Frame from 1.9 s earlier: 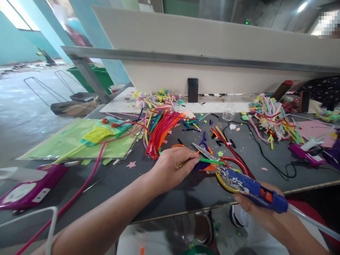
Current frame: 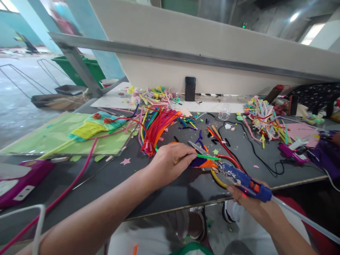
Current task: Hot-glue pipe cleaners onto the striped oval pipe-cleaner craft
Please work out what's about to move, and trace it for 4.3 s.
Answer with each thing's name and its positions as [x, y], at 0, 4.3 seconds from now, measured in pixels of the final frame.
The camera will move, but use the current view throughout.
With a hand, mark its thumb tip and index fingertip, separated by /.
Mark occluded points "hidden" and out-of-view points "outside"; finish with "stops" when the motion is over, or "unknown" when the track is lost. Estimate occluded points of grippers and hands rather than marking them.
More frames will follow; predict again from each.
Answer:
blue hot glue gun: [244, 181] [250, 186]

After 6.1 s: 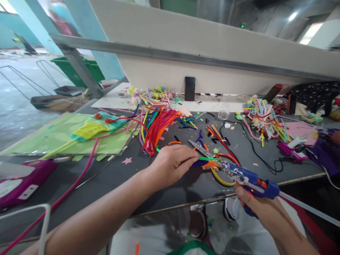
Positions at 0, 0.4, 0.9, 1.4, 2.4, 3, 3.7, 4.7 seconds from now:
blue hot glue gun: [247, 175] [246, 172] [246, 169] [258, 171] [233, 158] [228, 155] [227, 149] [235, 146]
striped oval pipe-cleaner craft: [202, 164] [202, 163] [201, 164] [203, 164] [205, 164] [205, 164] [203, 158] [208, 153]
green pipe cleaner: [201, 158] [201, 158] [202, 159] [202, 160] [203, 162] [203, 161] [200, 150] [204, 145]
left hand: [197, 159]/[199, 159] [196, 160]/[199, 160] [195, 160]/[199, 160] [195, 161]/[202, 160] [195, 163]/[202, 162] [196, 162]/[201, 162] [196, 151]/[198, 151] [201, 144]/[204, 144]

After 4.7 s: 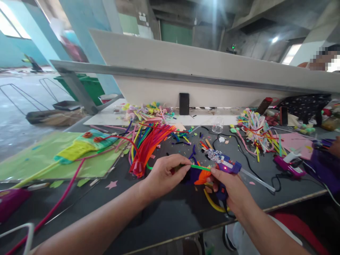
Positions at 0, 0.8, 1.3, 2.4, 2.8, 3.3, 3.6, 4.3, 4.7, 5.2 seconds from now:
blue hot glue gun: [225, 166] [226, 167] [225, 167] [225, 167] [225, 168] [226, 168] [226, 168] [227, 167] [237, 167] [247, 181]
green pipe cleaner: [193, 166] [201, 167] [201, 167] stops
left hand: [189, 166]/[192, 166] [186, 171]/[200, 167] [186, 172]/[200, 167] [185, 173]/[199, 168] stops

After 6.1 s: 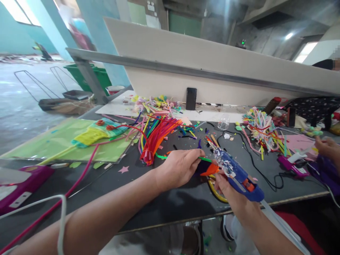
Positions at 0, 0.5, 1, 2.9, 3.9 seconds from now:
blue hot glue gun: [238, 175] [224, 171] [218, 166] [240, 199] [236, 193]
striped oval pipe-cleaner craft: [205, 168] [200, 169] [194, 167] [202, 168] [200, 170]
green pipe cleaner: [203, 159] [197, 158] [193, 155] [198, 157] [199, 160]
left hand: [198, 161]/[203, 158] [197, 161]/[199, 158] [190, 158]/[194, 156] [193, 160]/[195, 160] [194, 162]/[197, 163]
right hand: [215, 171]/[215, 178] [204, 171]/[206, 175] [203, 170]/[203, 174] [222, 194]/[222, 191] [219, 189]/[220, 196]

